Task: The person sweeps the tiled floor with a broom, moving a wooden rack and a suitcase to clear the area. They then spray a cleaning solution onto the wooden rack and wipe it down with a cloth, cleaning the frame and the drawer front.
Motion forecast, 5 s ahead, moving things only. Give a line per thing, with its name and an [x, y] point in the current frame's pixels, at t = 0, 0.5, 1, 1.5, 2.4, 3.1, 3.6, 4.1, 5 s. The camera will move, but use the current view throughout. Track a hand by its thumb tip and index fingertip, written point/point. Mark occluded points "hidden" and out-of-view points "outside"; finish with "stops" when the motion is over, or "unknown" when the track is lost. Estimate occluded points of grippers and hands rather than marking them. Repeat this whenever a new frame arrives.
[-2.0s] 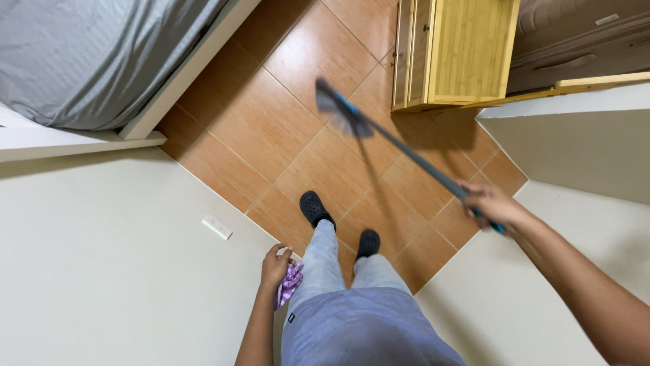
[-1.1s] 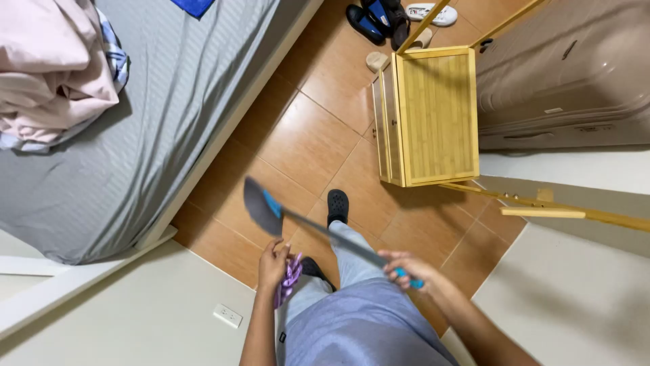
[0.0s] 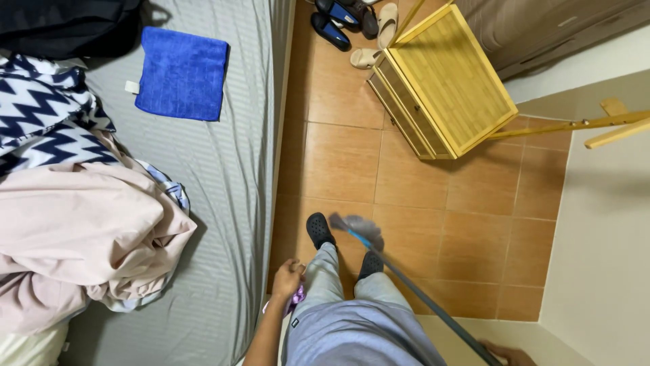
grey and teal broom: [411, 287] [354, 113] [413, 242] [339, 121] [372, 215] [425, 286] [517, 308] [473, 302] [360, 128]
purple striped cloth: [295, 298] [288, 292] [295, 259] [251, 225] [246, 224] [279, 225] [276, 267] [328, 283] [299, 155]
left hand: [302, 266]/[296, 261] [293, 255]/[288, 253] [311, 227]/[306, 223] [285, 204]/[280, 198] [271, 202]/[269, 198] [310, 210]/[306, 205] [304, 247]/[300, 239] [358, 270]/[351, 259] [368, 162]/[348, 139]
right hand: [482, 354]/[472, 333] [394, 177]/[390, 154] [473, 346]/[467, 314] [356, 212]/[359, 190] [328, 258]/[336, 251] outside/[408, 365] [485, 317]/[485, 323] outside/[450, 358] [368, 203]/[356, 193]

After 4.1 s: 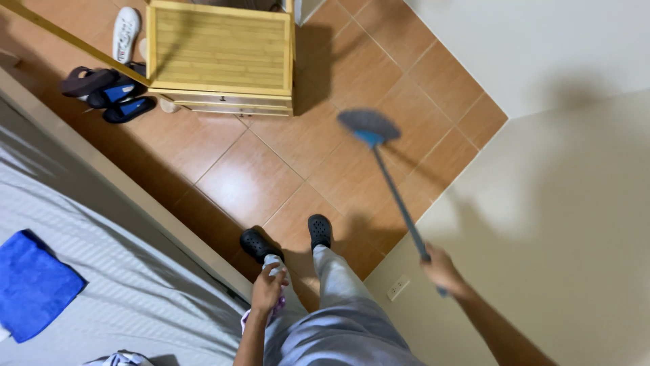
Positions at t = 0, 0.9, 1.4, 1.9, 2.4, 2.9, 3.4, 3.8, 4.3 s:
grey and teal broom: [394, 193] [79, 222] outside outside outside outside outside [597, 44] [587, 95]
purple striped cloth: [272, 305] [84, 280] outside outside outside outside [420, 35] [506, 85] [519, 101]
wooden clothes rack with drawers: [221, 56] [221, 56] [221, 56] [218, 47] [221, 50] [287, 82] [391, 189] [404, 215] [404, 218]
left hand: [283, 271]/[278, 265] [141, 224]/[113, 223] outside outside outside outside [497, 5]/[482, 15] [588, 93]/[577, 94] [595, 126]/[585, 126]
right hand: [421, 261]/[419, 252] [117, 281]/[113, 277] [251, 66]/[261, 46] outside outside [490, 48]/[470, 59] outside outside outside

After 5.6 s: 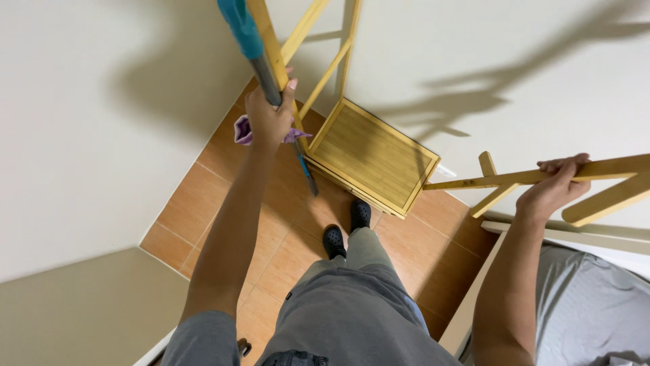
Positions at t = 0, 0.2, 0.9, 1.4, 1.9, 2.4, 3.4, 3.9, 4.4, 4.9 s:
grey and teal broom: [270, 89] [272, 97] [271, 102] [273, 106] [273, 115] [235, 178] outside outside outside outside
purple striped cloth: [256, 131] [257, 139] [262, 147] [263, 151] [265, 159] [261, 199] outside outside outside outside
wooden clothes rack with drawers: [372, 157] [373, 157] [372, 153] [372, 155] [372, 156] [356, 165] stops
left hand: [294, 82]/[292, 74] [296, 90]/[291, 77] [295, 100]/[287, 95] [292, 103]/[286, 113] [293, 108]/[285, 109] [251, 160]/[243, 148] outside outside outside outside
right hand: [578, 159]/[565, 163] [559, 161]/[562, 160] [493, 178]/[499, 175] [492, 180]/[491, 180] [493, 178]/[492, 178] [460, 218]/[491, 213] [313, 287]/[287, 266] outside outside outside

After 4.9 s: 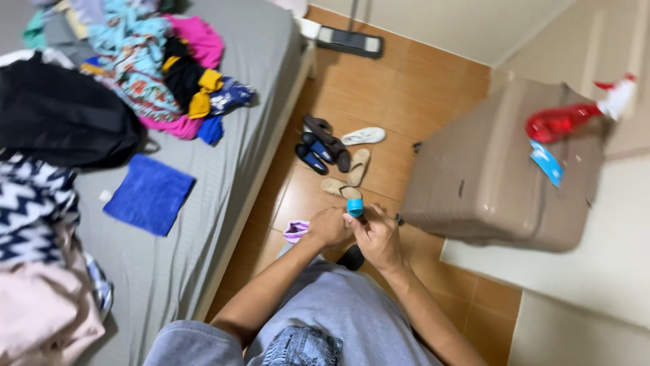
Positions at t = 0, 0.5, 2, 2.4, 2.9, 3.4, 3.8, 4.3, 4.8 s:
grey and teal broom: [353, 216] [249, 148] [240, 158] [240, 158] [240, 158] hidden hidden hidden hidden
purple striped cloth: [297, 232] [249, 177] [286, 211] [373, 272] [460, 267] [446, 262] [368, 310] outside outside
red spray bottle: [574, 117] [574, 117] [574, 117] [574, 117] [574, 117] [575, 119] [557, 169] outside outside
left hand: [356, 224]/[352, 218] [251, 138]/[252, 148] [293, 177]/[296, 184] [395, 246]/[397, 241] [474, 189]/[472, 177] [596, 125]/[612, 84] [586, 179]/[630, 155] outside outside
right hand: [346, 216]/[352, 210] [285, 172]/[289, 143] [340, 245]/[360, 229] [379, 263]/[384, 255] [474, 258]/[467, 261] [471, 262]/[468, 263] [378, 314]/[370, 317] outside outside

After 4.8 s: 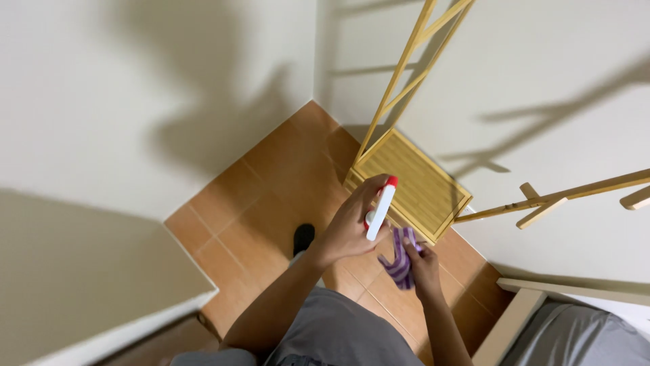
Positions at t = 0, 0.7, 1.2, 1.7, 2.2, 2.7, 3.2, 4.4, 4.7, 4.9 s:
purple striped cloth: [401, 259] [476, 75] outside [504, 12] [453, 42] [488, 135] [488, 127] [525, 99] [521, 116] [536, 120]
red spray bottle: [376, 216] [387, 110] [416, 78] [426, 89] [393, 98] [457, 67] outside outside outside outside
left hand: [385, 221]/[388, 179] [407, 97]/[419, 49] [443, 61]/[468, 6] [451, 75]/[482, 28] [416, 90]/[434, 54] [499, 25]/outside outside outside outside outside
right hand: [407, 238]/[402, 247] [486, 77]/[502, 59] outside [504, 31]/[515, 19] [480, 85]/[498, 72] [505, 134]/[504, 134] [511, 120]/[503, 122] [560, 99]/[560, 95] [554, 119]/[561, 114] [568, 120]/[573, 116]

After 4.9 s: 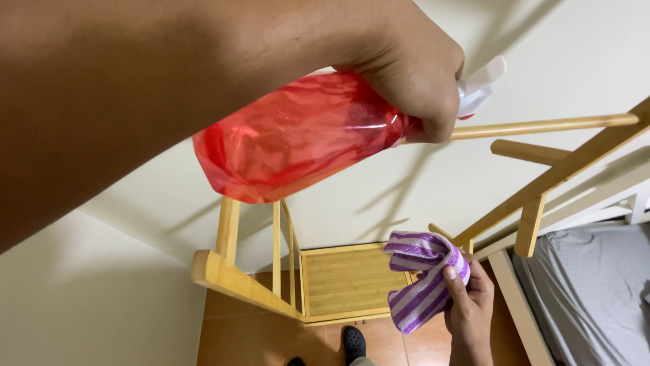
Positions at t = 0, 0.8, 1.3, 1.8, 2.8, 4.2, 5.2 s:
purple striped cloth: [427, 277] [544, 152] [280, 171] [480, 135] [510, 143] [334, 263] outside
red spray bottle: [330, 132] [108, 180] [92, 333] [142, 314] [199, 308] outside outside
left hand: [413, 138]/[404, 136] [152, 194]/[171, 163] [147, 321]/[178, 242] [203, 309]/[225, 239] [238, 296]/[210, 214] outside/[260, 345] outside
right hand: [448, 266]/[443, 249] [545, 185]/[558, 168] [288, 160]/[281, 130] [483, 135]/[496, 126] [472, 147]/[475, 134] [346, 250]/[344, 242] outside

